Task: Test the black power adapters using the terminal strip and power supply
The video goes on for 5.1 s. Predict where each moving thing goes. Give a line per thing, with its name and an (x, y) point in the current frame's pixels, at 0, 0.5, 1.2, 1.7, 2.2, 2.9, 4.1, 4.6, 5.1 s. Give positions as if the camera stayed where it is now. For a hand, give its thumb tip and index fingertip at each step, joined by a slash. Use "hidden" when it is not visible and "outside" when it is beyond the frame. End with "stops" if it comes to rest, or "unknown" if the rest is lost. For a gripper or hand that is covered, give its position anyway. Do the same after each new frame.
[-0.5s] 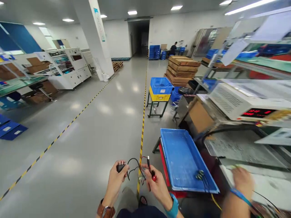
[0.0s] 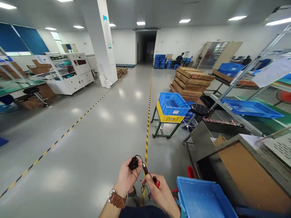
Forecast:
black plug-in power adapter with thin wire: (134, 163) (147, 106) (143, 81) (150, 74) (164, 71) (186, 74) hidden hidden outside
black test lead with red clip: (149, 179) (153, 111) (147, 82) (152, 75) (165, 72) (184, 74) hidden hidden outside
left hand: (134, 157)/(135, 156) (147, 104)/(150, 105) (143, 79)/(144, 81) (151, 71)/(151, 74) (165, 69)/(165, 72) (188, 72)/(187, 76) unknown
right hand: (147, 173)/(143, 185) (152, 107)/(148, 114) (145, 81)/(144, 85) (152, 73)/(150, 78) (164, 69)/(163, 73) (186, 72)/(182, 76) unknown

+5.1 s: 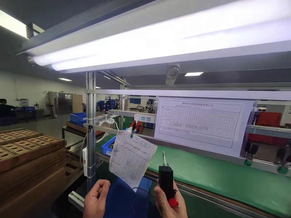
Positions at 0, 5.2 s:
black plug-in power adapter with thin wire: (166, 180) outside
left hand: (109, 179)/(109, 187) outside
right hand: (154, 178)/(153, 174) outside

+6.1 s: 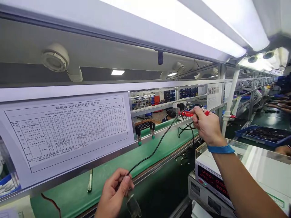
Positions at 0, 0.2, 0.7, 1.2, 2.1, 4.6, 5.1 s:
black test lead with red clip: (157, 147) (156, 129) (191, 126) (155, 150) (143, 160) (141, 175) (158, 206)
left hand: (129, 174)/(130, 180) (121, 159)/(124, 158) (133, 132)/(134, 136) (136, 166)/(127, 149) (130, 165)/(127, 165) outside outside
right hand: (193, 104)/(192, 112) (186, 113)/(184, 121) (189, 129)/(187, 135) (171, 191)/(168, 204) outside outside outside

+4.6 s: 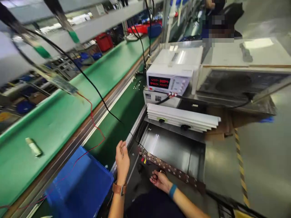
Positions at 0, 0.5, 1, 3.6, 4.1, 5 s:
black test lead with red clip: (109, 111) (130, 120) (147, 121) hidden (151, 163) (138, 157)
left hand: (124, 145)/(122, 141) (144, 166)/(143, 167) (147, 167)/(146, 171) unknown
right hand: (152, 168)/(153, 173) (145, 173)/(146, 174) (146, 180)/(149, 182) (157, 182)/(162, 186) (159, 180)/(160, 178) (159, 183)/(157, 183)

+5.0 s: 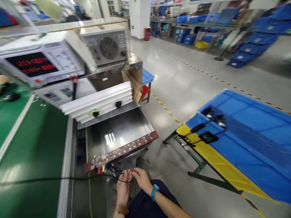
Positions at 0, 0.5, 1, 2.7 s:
black test lead with red clip: (91, 177) (72, 161) (68, 162) hidden
left hand: (127, 171)/(126, 171) (123, 181)/(123, 180) (123, 182)/(123, 180) (116, 184)/(117, 188)
right hand: (132, 173)/(131, 176) (126, 187)/(128, 188) (126, 191)/(131, 186) (128, 192)/(126, 181)

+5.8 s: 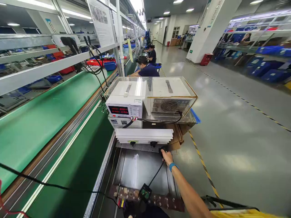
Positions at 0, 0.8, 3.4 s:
black power adapter with cord and inline box: (158, 185) (156, 171) hidden

